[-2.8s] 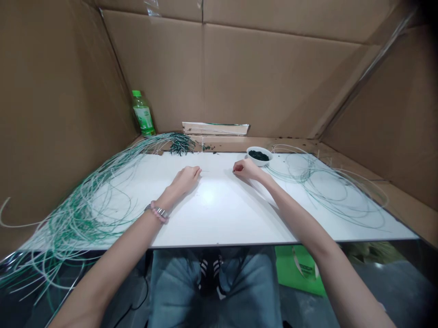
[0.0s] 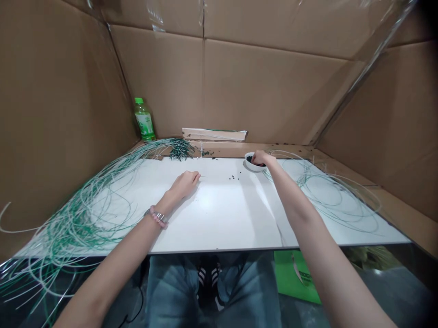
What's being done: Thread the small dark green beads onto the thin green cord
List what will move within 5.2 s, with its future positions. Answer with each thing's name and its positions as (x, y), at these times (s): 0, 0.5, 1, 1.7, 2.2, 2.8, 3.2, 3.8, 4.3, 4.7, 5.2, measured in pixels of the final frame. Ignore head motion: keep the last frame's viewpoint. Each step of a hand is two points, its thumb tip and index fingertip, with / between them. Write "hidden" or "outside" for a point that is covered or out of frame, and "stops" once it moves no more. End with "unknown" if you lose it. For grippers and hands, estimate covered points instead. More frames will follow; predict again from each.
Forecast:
thin green cord: (201, 176) (202, 176) (202, 178) (200, 179) (205, 182) (204, 185) stops
left hand: (200, 176)/(197, 183) (201, 176)/(199, 184) (201, 177)/(198, 185) (200, 178)/(194, 186) (204, 182)/(198, 190) (203, 184)/(198, 193) stops
right hand: (248, 158)/(250, 157) (249, 160)/(250, 159) (250, 159)/(253, 159) (252, 152)/(253, 152) (239, 168)/(239, 168) (239, 168)/(239, 168) (239, 170)/(238, 170) (238, 170)/(238, 170) (254, 148)/(254, 148) (247, 156)/(249, 155) (249, 153)/(251, 153)

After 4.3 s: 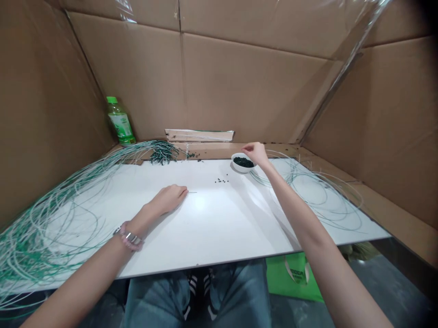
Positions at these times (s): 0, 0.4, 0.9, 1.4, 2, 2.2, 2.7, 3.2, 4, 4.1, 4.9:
right hand: (240, 150)/(241, 149) (234, 157)/(236, 156) (236, 155)/(238, 154) (222, 175)/(222, 173) (224, 173)/(224, 172) (225, 172)/(225, 171) (235, 157)/(236, 155) (236, 161)/(238, 159) (235, 157)/(237, 155) (233, 157)/(234, 155) (230, 165)/(229, 164)

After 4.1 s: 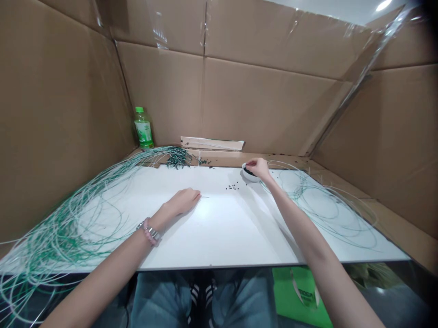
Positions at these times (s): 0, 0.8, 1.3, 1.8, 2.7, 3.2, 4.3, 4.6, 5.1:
thin green cord: (202, 197) (201, 196) (200, 196) (200, 196) (200, 196) (199, 196) (205, 191) (213, 226) (218, 242)
left hand: (200, 195)/(196, 203) (199, 195)/(194, 202) (198, 195)/(194, 202) (199, 195)/(193, 202) (199, 195)/(193, 203) (199, 195)/(194, 202) (206, 190)/(201, 199) (231, 209)/(225, 225) (245, 222)/(236, 235)
right hand: (243, 166)/(244, 164) (240, 173)/(239, 172) (236, 180)/(236, 180) (241, 181)/(241, 181) (241, 182)/(241, 182) (241, 183)/(241, 184) (265, 166)/(262, 167) (241, 216)/(232, 210) (243, 222)/(237, 224)

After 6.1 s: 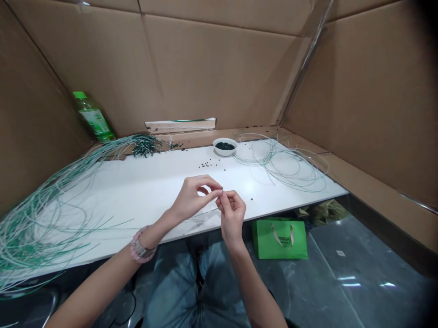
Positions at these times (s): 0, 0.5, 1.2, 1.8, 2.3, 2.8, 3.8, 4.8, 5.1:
thin green cord: (198, 213) (198, 215) (199, 216) (209, 219) (198, 186) (122, 167) (132, 166) stops
small dark green bead: (252, 199) (252, 199) (252, 199) (255, 196) (201, 120) (102, 77) (106, 80) (94, 73) (94, 73)
left hand: (222, 191)/(222, 192) (218, 190)/(218, 194) (219, 186)/(219, 190) (255, 200)/(254, 200) (202, 123)/(210, 130) (130, 88)/(123, 88) (133, 93)/(128, 91) (120, 83)/(131, 90) (124, 84)/(131, 94)
right hand: (222, 192)/(221, 199) (220, 193)/(217, 200) (224, 193)/(222, 196) (234, 200)/(232, 201) (224, 151)/(225, 154) (137, 100)/(138, 109) (147, 113)/(140, 112) (147, 109)/(143, 110) (148, 110)/(142, 109)

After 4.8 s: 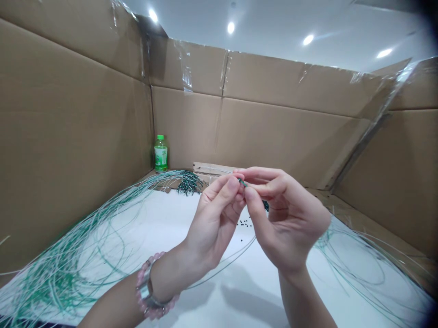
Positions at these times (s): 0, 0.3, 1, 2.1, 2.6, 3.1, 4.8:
thin green cord: (229, 261) (229, 261) (233, 260) (238, 261) (239, 259) (237, 257) (237, 251)
small dark green bead: (240, 180) (243, 183) (245, 183) (253, 189) (252, 186) (254, 187) (273, 229)
left hand: (240, 177)/(241, 178) (244, 178)/(243, 184) (247, 178)/(246, 184) (252, 185)/(253, 191) (249, 185)/(253, 187) (251, 187)/(254, 188) (235, 234)/(239, 231)
right hand: (246, 193)/(252, 203) (246, 194)/(252, 202) (248, 195)/(253, 201) (255, 200)/(257, 200) (253, 201)/(256, 199) (252, 199)/(252, 198) (253, 183)/(255, 187)

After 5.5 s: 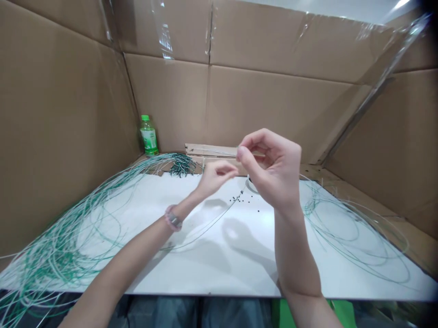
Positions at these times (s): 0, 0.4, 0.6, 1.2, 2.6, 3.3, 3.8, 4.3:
thin green cord: (218, 220) (212, 233) (212, 233) (212, 232) (213, 234) (217, 230) (220, 232) (217, 234)
small dark green bead: (242, 192) (234, 210) (234, 212) (234, 211) (234, 211) (236, 209) (241, 212) (236, 212)
small dark green bead: (237, 170) (211, 152) hidden hidden (217, 152) (223, 155) (227, 158) (223, 156)
left hand: (238, 173)/(237, 176) (233, 151)/(232, 154) (231, 152)/(229, 154) (233, 156)/(230, 157) (235, 157)/(234, 161) (232, 162)/(235, 161) (231, 166)/(238, 163) (229, 166)/(236, 162)
right hand: (238, 151)/(240, 156) (234, 160)/(237, 165) (234, 163)/(236, 166) (235, 165)/(237, 171) (233, 163)/(235, 162) (240, 169)/(237, 169) (243, 169)/(240, 171) (237, 169)/(240, 166)

